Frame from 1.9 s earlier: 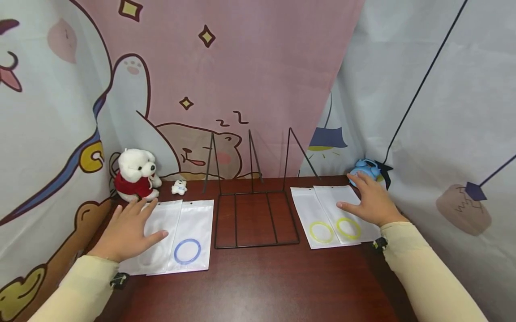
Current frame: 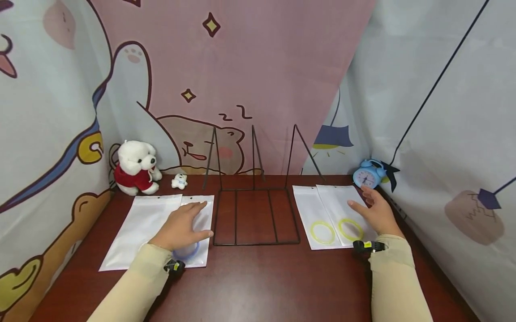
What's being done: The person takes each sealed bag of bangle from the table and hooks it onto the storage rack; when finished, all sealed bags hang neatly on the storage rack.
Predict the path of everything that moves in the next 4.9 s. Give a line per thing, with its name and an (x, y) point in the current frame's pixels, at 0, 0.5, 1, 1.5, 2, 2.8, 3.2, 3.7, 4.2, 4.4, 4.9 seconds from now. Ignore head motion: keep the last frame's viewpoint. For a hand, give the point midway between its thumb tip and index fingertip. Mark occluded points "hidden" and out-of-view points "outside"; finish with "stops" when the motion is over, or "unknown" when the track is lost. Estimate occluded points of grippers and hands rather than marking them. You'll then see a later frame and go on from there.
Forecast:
left hand: (214, 217) (222, 225) stops

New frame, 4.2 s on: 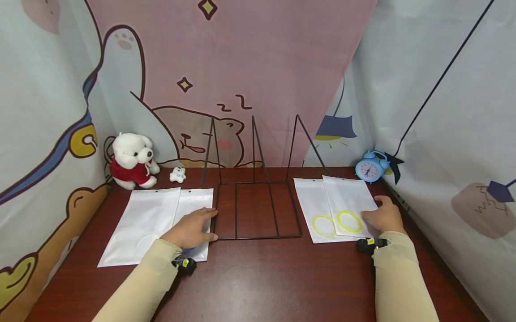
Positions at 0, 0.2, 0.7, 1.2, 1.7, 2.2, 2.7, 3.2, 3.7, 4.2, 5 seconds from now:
white sealed bag with yellow bangle: (352, 206) (352, 205) (353, 204) (349, 205) (349, 202) (346, 196) (346, 194) (346, 191) (342, 195) (342, 201) (334, 196)
right hand: (378, 207) (378, 206) (377, 200) (376, 198) (375, 193) (374, 185) (371, 182) (370, 177) (366, 182) (365, 189) (359, 187)

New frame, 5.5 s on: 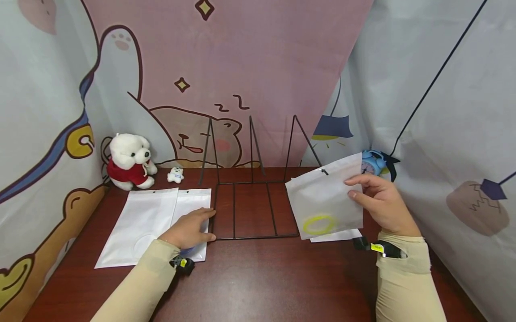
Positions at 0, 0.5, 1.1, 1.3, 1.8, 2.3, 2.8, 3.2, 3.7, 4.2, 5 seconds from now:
white sealed bag with yellow bangle: (327, 199) (320, 201) (318, 200) (318, 198) (311, 189) (310, 185) (308, 184) (306, 186) stops
right hand: (353, 189) (347, 196) (345, 195) (345, 191) (338, 184) (338, 176) (332, 180) (325, 190) (321, 195) (317, 200) (316, 207)

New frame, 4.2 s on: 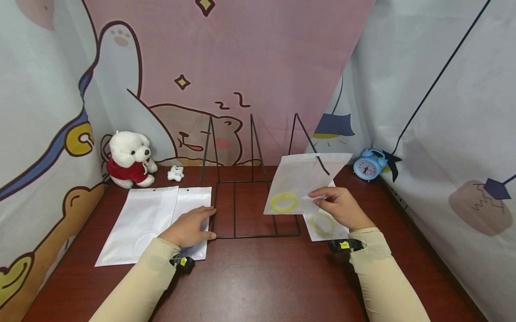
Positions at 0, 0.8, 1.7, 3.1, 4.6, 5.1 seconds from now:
white sealed bag with yellow bangle: (304, 182) (303, 184) (301, 182) (305, 164) (302, 153) (296, 148)
right hand: (318, 199) (317, 206) (319, 202) (328, 190) (326, 184) (330, 183)

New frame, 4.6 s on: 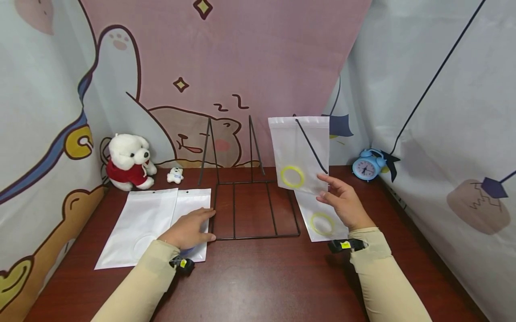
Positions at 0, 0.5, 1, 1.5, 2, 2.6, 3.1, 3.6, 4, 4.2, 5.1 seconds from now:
white sealed bag with yellow bangle: (321, 209) (321, 209) (321, 209) (320, 207) (321, 206) (322, 207) (322, 207) (323, 208) (329, 204) (332, 200) (354, 184)
right hand: (325, 184) (329, 183) (340, 198) (343, 207) (344, 207) (345, 206) (344, 204) (345, 199) (350, 195) (356, 192) (383, 178)

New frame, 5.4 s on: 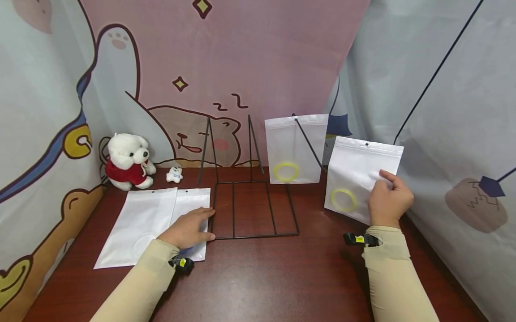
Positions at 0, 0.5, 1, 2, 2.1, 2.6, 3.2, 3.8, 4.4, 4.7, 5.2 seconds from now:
white sealed bag with yellow bangle: (360, 180) (352, 179) (331, 186) (287, 199) (285, 200) (278, 203) (277, 193) (275, 194) (272, 195) (268, 197) (270, 191)
right hand: (391, 176) (385, 175) (362, 176) (314, 191) (313, 193) (311, 199) (310, 195) (306, 196) (302, 204) (300, 209) (299, 204)

